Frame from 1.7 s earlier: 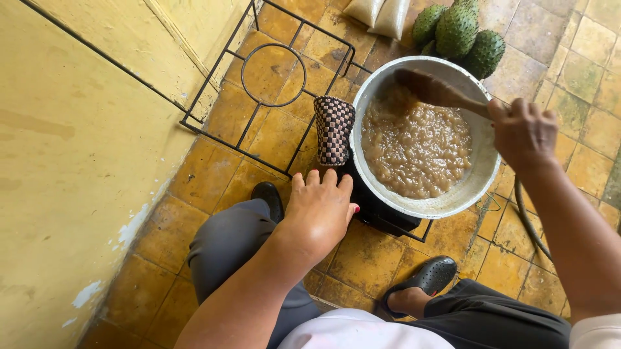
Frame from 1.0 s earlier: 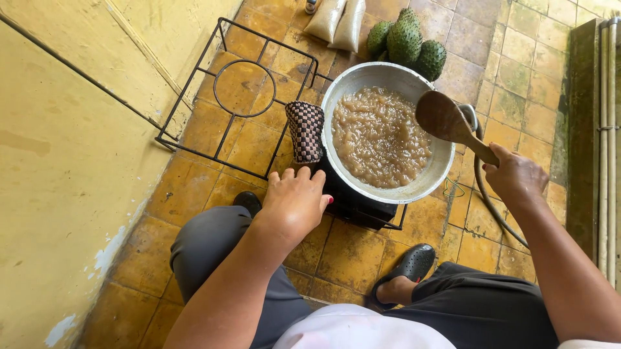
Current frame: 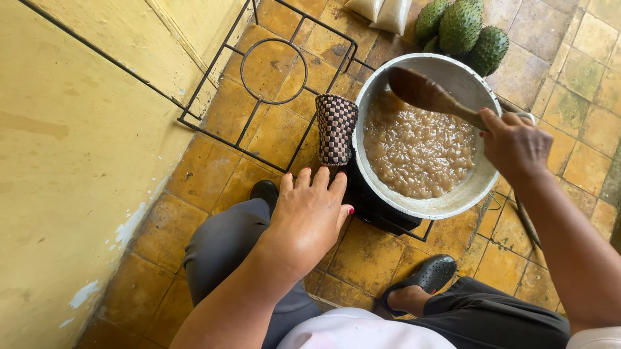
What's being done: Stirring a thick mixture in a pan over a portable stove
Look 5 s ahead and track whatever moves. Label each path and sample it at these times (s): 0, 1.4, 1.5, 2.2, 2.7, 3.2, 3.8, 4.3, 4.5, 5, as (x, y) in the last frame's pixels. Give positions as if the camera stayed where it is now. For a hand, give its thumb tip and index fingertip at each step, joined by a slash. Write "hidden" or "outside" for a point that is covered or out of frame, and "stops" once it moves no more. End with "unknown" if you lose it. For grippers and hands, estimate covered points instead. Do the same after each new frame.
wooden spoon: (444, 100) (480, 105) (467, 98) (424, 148) (519, 172) (507, 177) (489, 179) (438, 195) (471, 184) (402, 175)
left hand: (349, 207)/(339, 181) (362, 208)/(347, 191) (363, 209)/(349, 190) (363, 203)/(351, 183) (361, 206)/(348, 188) (359, 209)/(347, 190) (355, 210)/(343, 192) (357, 213)/(345, 193) (350, 211)/(338, 191) (351, 213)/(344, 183)
right hand: (484, 128)/(480, 113) (511, 140)/(513, 126) (503, 130)/(503, 113) (494, 168)/(484, 155) (550, 205)/(559, 212) (535, 215)/(549, 216) (521, 219)/(531, 209) (478, 233)/(478, 230) (519, 230)/(512, 225) (439, 220)/(435, 214)

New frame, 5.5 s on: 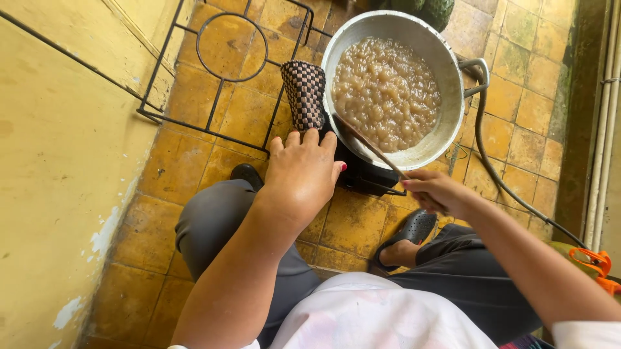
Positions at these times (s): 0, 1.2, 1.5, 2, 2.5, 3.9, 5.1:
wooden spoon: (378, 154) (405, 103) (407, 155) (433, 163) (461, 158) (446, 96) (394, 90)
left hand: (340, 164)/(329, 138) (338, 159)/(326, 140) (341, 164)/(327, 149) (335, 165)/(320, 152) (334, 167)/(320, 152) (332, 164)/(319, 149) (344, 162)/(328, 148)
right hand: (408, 183)/(401, 179) (418, 129)/(403, 140) (442, 172)/(459, 195) (471, 176)/(470, 182) (486, 171)/(495, 177) (479, 128)/(479, 112) (466, 101)/(441, 89)

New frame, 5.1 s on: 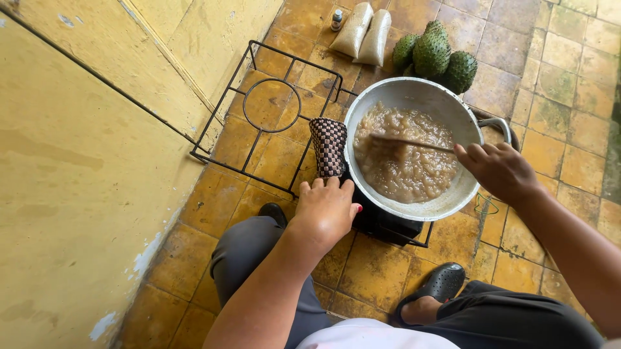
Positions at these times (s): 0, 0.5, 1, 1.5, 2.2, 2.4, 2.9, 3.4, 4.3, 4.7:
wooden spoon: (413, 143) (458, 166) (463, 191) (477, 197) (477, 191) (472, 192) (463, 196) (489, 205) (485, 204) (483, 207)
left hand: (359, 206)/(346, 193) (372, 214)/(361, 196) (350, 200)/(343, 178) (320, 213)/(324, 198) (334, 224)/(327, 200) (332, 224)/(324, 201) (332, 227)/(325, 204) (332, 229)/(325, 206) stops
right hand: (485, 156)/(458, 145) (495, 195)/(491, 173) (482, 245)/(492, 212) (506, 242)/(508, 211) (510, 241)/(507, 207) (506, 239)/(503, 205) (499, 239)/(494, 207) (523, 250)/(522, 222) (519, 245)/(517, 221) (518, 246)/(516, 223)

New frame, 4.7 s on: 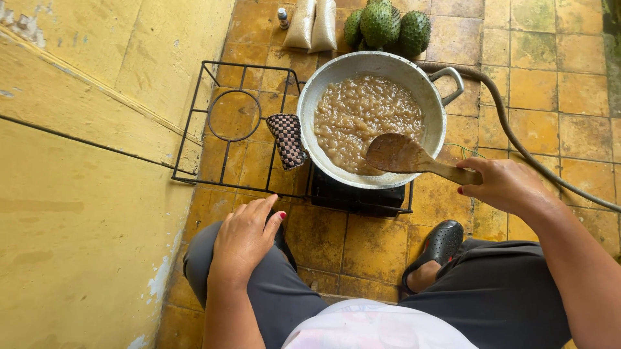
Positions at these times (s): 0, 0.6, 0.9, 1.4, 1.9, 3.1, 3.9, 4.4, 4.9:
wooden spoon: (423, 161) (423, 166) (423, 166) (425, 166) (430, 150) (429, 157) stops

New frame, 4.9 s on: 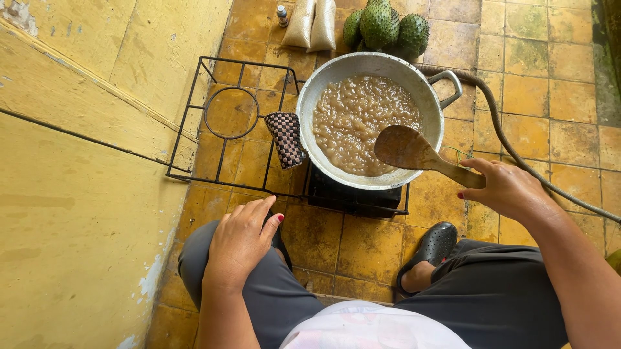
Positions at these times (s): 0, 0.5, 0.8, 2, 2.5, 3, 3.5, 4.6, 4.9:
wooden spoon: (429, 158) (429, 154) (436, 145) (382, 123) (429, 147) (375, 119) (434, 143) (442, 148) (391, 164)
left hand: (278, 219)/(273, 199) (277, 206)/(273, 188) (289, 155)/(286, 137) (267, 158)/(256, 157) (261, 177)/(247, 174) (275, 163)/(267, 161) (277, 166)/(269, 163) stops
right hand: (459, 193)/(462, 162) (460, 186)/(464, 173) (467, 175)/(472, 170) (421, 134)/(425, 124) (457, 167)/(468, 164) (410, 137)/(408, 122) (468, 165)/(480, 160) (474, 170)/(490, 157) (412, 192)/(428, 178)

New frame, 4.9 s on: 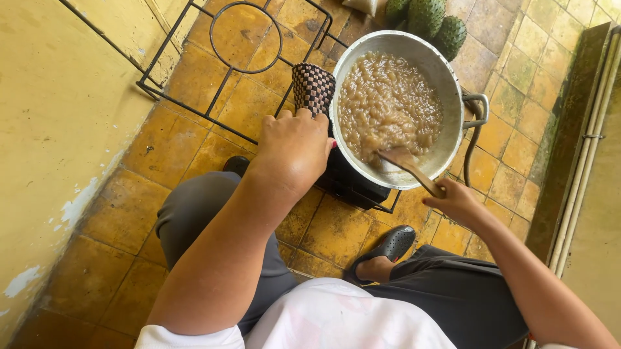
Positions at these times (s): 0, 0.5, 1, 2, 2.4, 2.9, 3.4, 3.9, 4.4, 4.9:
wooden spoon: (409, 168) (414, 126) (409, 146) (414, 118) (465, 159) (413, 120) (474, 156) (417, 127) (455, 129) (411, 164)
left hand: (331, 141)/(318, 128) (332, 137)/(318, 128) (338, 149)/(323, 143) (320, 142)/(305, 134) (312, 142)/(297, 135) (315, 135)/(300, 128) (310, 139)/(294, 133) (318, 139)/(302, 130) (312, 139)/(296, 131) (319, 143)/(303, 133)
right hand: (423, 203)/(437, 193) (428, 151)/(418, 158) (430, 179)/(439, 186) (443, 145)/(446, 133) (491, 186)/(496, 186) (432, 148)/(434, 136) (495, 189)/(505, 189) (427, 155)/(433, 146) (478, 165)/(487, 150) (420, 197)/(431, 186)

